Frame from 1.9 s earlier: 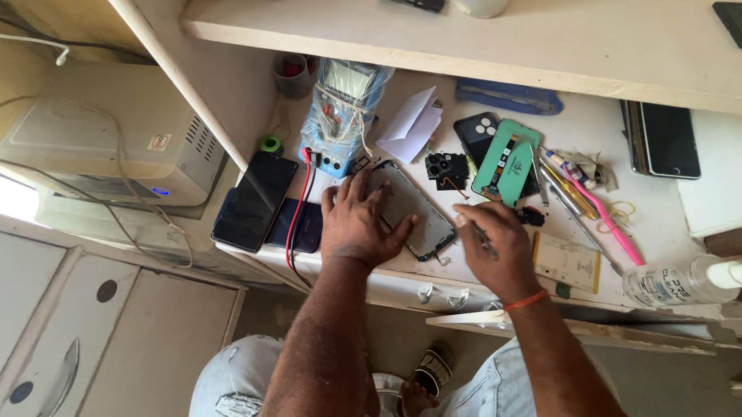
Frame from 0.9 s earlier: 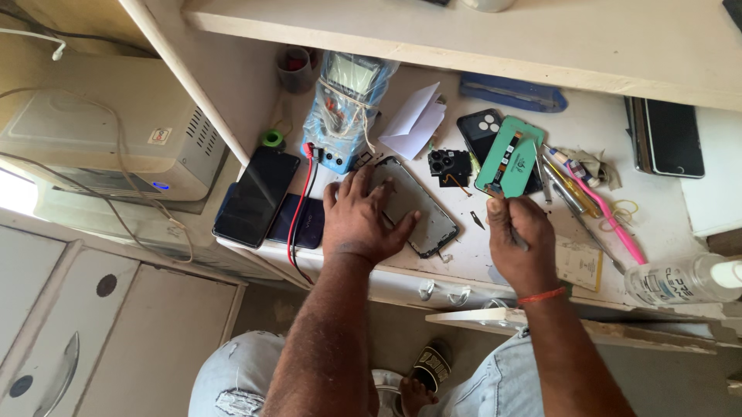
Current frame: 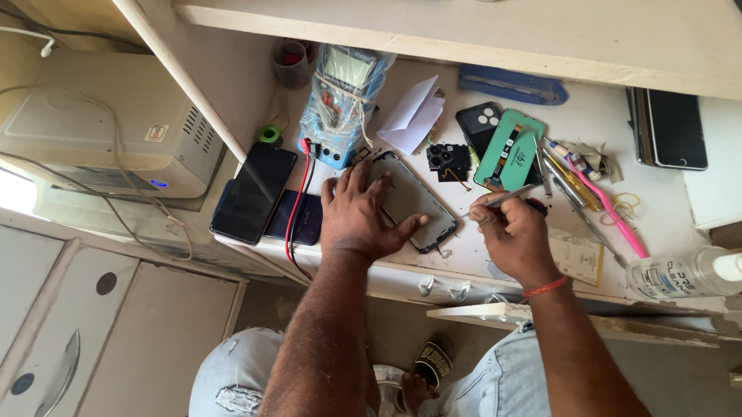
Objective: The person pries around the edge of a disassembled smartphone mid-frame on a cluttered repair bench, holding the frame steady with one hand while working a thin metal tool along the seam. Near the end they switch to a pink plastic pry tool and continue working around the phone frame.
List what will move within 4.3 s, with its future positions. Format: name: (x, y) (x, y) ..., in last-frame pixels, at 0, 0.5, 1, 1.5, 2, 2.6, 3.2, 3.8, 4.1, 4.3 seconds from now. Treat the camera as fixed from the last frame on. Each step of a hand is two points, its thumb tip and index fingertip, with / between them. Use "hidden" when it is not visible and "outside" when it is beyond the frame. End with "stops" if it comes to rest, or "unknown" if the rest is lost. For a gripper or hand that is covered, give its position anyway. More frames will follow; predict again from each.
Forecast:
thin metal pry tool: (499, 202) (495, 200) (485, 198) (493, 196) (484, 194) (483, 196) (487, 192) (484, 193) (486, 204) (499, 234)
right hand: (475, 210)/(478, 211) (474, 209)/(476, 210) (467, 214)/(471, 212) (471, 205)/(473, 206) (466, 206)/(470, 207) (460, 209)/(462, 212) (466, 204)/(469, 207) (463, 206)/(466, 208) (470, 206)/(471, 204) (474, 230)/(479, 222)

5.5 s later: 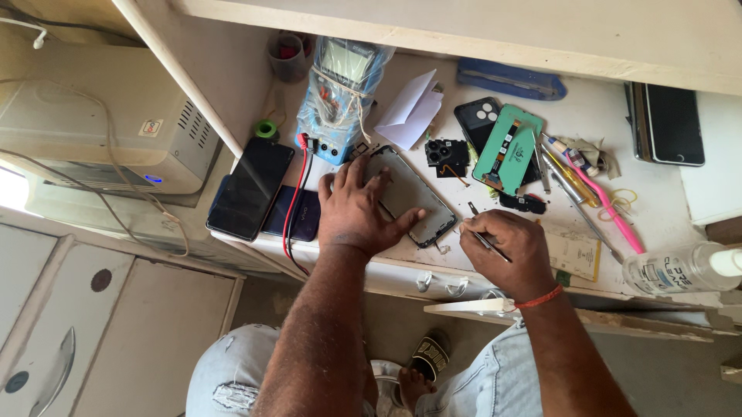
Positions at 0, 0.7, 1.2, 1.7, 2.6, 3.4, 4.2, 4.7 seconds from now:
thin metal pry tool: (487, 243) (494, 240) (491, 241) (487, 241) (484, 232) (465, 231) (494, 229) (478, 231)
right hand: (463, 229)/(469, 227) (468, 228)/(475, 226) (467, 231)/(474, 227) (463, 230)/(468, 226) (462, 215)/(460, 205) (456, 212)/(459, 211) (475, 200)/(482, 207) (467, 218)/(461, 205)

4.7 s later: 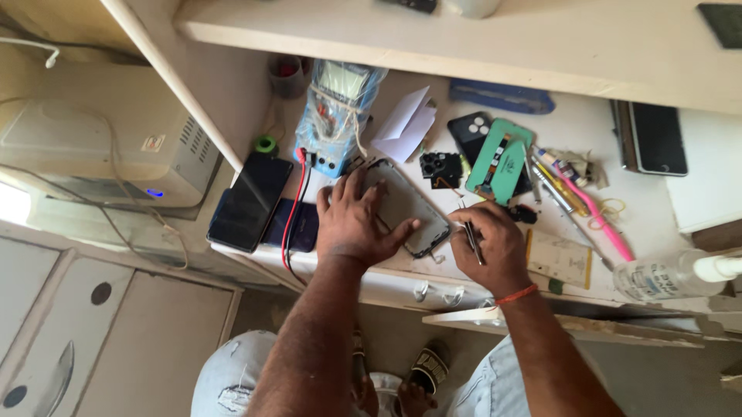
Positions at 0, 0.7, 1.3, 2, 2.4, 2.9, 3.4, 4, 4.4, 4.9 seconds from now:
grey smartphone mid-frame: (405, 208) (420, 228) stops
thin metal pry tool: (473, 241) (476, 221) (455, 208) (449, 211) (446, 208) (445, 208) (437, 203) stops
left hand: (419, 227)/(383, 185) (422, 245)/(409, 200) (415, 238)/(407, 198) (419, 235)/(407, 193) (418, 235)/(408, 193) (418, 235)/(407, 194) (419, 236)/(409, 194) (418, 234)/(409, 193) (419, 235)/(408, 194) (420, 238)/(392, 202)
right hand: (462, 229)/(456, 216) (467, 214)/(466, 200) (438, 198)/(440, 193) (435, 204)/(438, 199) (434, 201)/(436, 197) (431, 204)/(434, 198) (428, 201)/(429, 193) stops

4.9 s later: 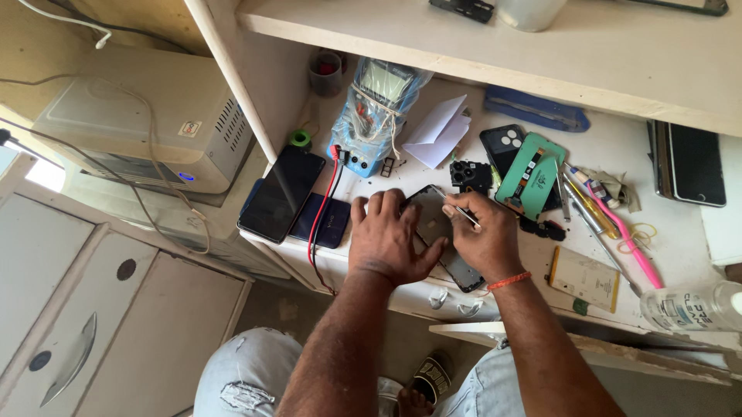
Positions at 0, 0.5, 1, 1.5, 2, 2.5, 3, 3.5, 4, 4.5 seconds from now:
thin metal pry tool: (461, 212) (463, 208) (452, 213) (444, 209) (445, 208) (466, 206) stops
left hand: (441, 245)/(415, 207) (433, 243)/(424, 210) stops

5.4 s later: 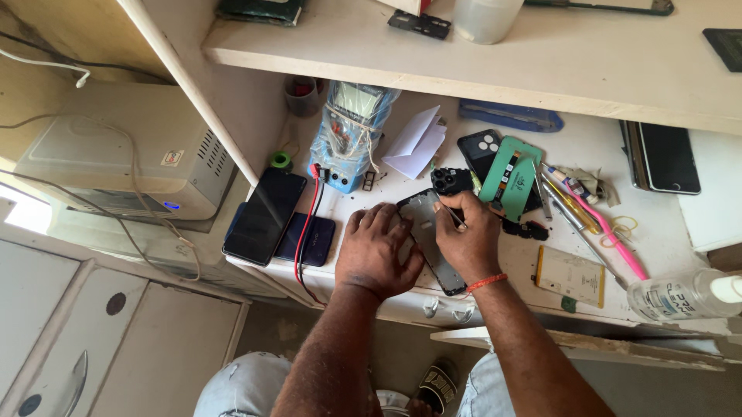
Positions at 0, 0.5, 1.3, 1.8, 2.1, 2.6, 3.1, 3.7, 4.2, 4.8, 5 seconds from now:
thin metal pry tool: (451, 212) (445, 217) (441, 220) (432, 217) (434, 217) (434, 210) (447, 214) (441, 209) (441, 215) stops
right hand: (438, 206)/(444, 204) (430, 210)/(436, 209) (422, 214)/(428, 211) (418, 216)/(421, 210) (420, 217)/(421, 211) (422, 208)/(423, 201) (430, 207)/(433, 202) (427, 204)/(428, 196) (425, 210)/(426, 203) stops

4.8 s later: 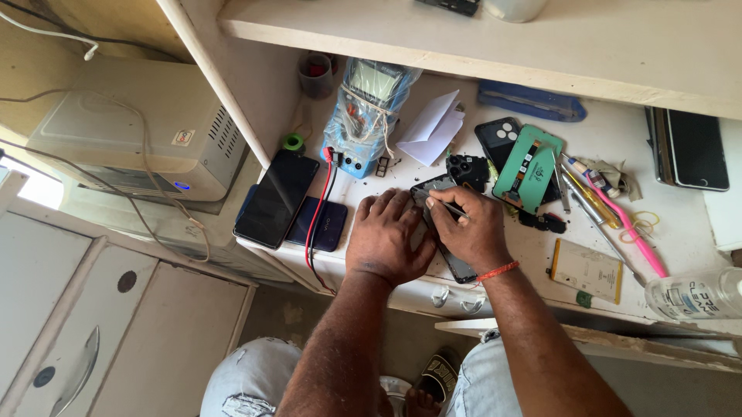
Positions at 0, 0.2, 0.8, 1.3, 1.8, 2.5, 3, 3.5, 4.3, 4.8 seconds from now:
thin metal pry tool: (448, 206) (452, 204) (450, 204) (457, 202) (465, 199) (475, 194) (465, 198) (464, 199) (470, 197) (463, 201)
right hand: (432, 202)/(434, 194) (434, 198)/(437, 192) (433, 199)/(436, 194) (439, 195)/(442, 191) (447, 190)/(448, 188) (462, 184)/(462, 183) (449, 189)/(451, 187) (448, 189)/(450, 188) (455, 187)/(457, 186) (446, 190)/(449, 189)

